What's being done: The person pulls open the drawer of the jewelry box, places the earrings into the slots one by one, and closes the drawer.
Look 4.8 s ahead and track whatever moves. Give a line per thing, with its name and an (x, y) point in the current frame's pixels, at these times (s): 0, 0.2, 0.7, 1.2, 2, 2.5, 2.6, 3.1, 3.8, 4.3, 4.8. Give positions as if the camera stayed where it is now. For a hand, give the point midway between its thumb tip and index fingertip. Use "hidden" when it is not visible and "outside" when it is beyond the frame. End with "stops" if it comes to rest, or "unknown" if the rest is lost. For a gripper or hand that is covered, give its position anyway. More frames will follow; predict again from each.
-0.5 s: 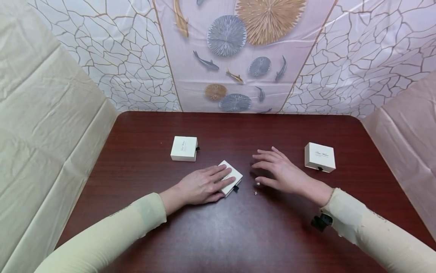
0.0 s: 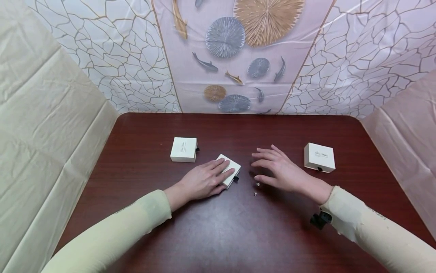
cream jewelry box with sliding drawer: (225, 171) (225, 168) (227, 161) (228, 155) (229, 155) (230, 155) (230, 155) (229, 155) (225, 152) stops
left hand: (234, 178) (234, 174) (237, 166) (240, 159) (238, 163) (239, 164) (238, 164) (237, 163) (234, 161) stops

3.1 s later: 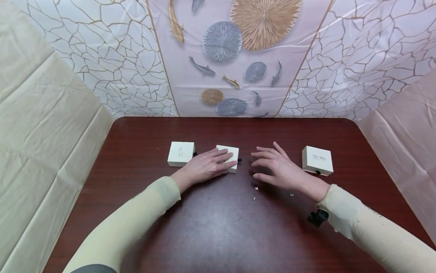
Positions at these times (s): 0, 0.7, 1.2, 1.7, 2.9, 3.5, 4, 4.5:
right hand: (257, 170) (252, 163) (248, 156) (244, 154) (243, 155) (246, 155) (249, 155) (254, 155)

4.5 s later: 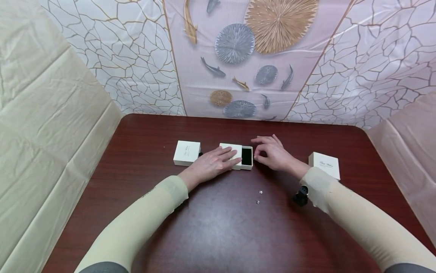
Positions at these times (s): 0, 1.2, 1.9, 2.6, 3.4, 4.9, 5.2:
small stud earring: (261, 192) (261, 192) (261, 192) (261, 192) (260, 192) (253, 157) (251, 154)
right hand: (261, 158) (265, 160) (271, 177) (266, 191) (265, 191) (258, 156) (256, 153)

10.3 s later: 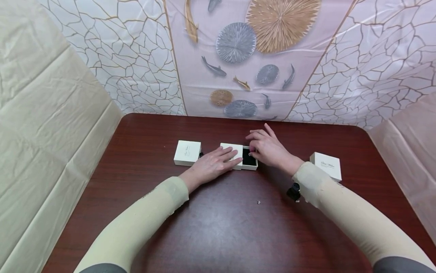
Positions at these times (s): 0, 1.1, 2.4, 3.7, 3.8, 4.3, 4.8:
small stud earring: (259, 202) (259, 202) (259, 202) (255, 197) (255, 195) (257, 176) (253, 161)
right hand: (256, 154) (263, 173) (263, 200) (260, 197) (260, 195) (261, 176) (258, 161)

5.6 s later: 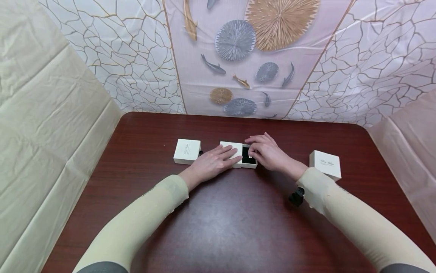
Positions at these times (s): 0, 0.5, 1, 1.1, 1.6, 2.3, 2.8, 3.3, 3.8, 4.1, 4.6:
right hand: (254, 155) (254, 156) (254, 157) (254, 157) (254, 156) (257, 151) (264, 152) (263, 156) stops

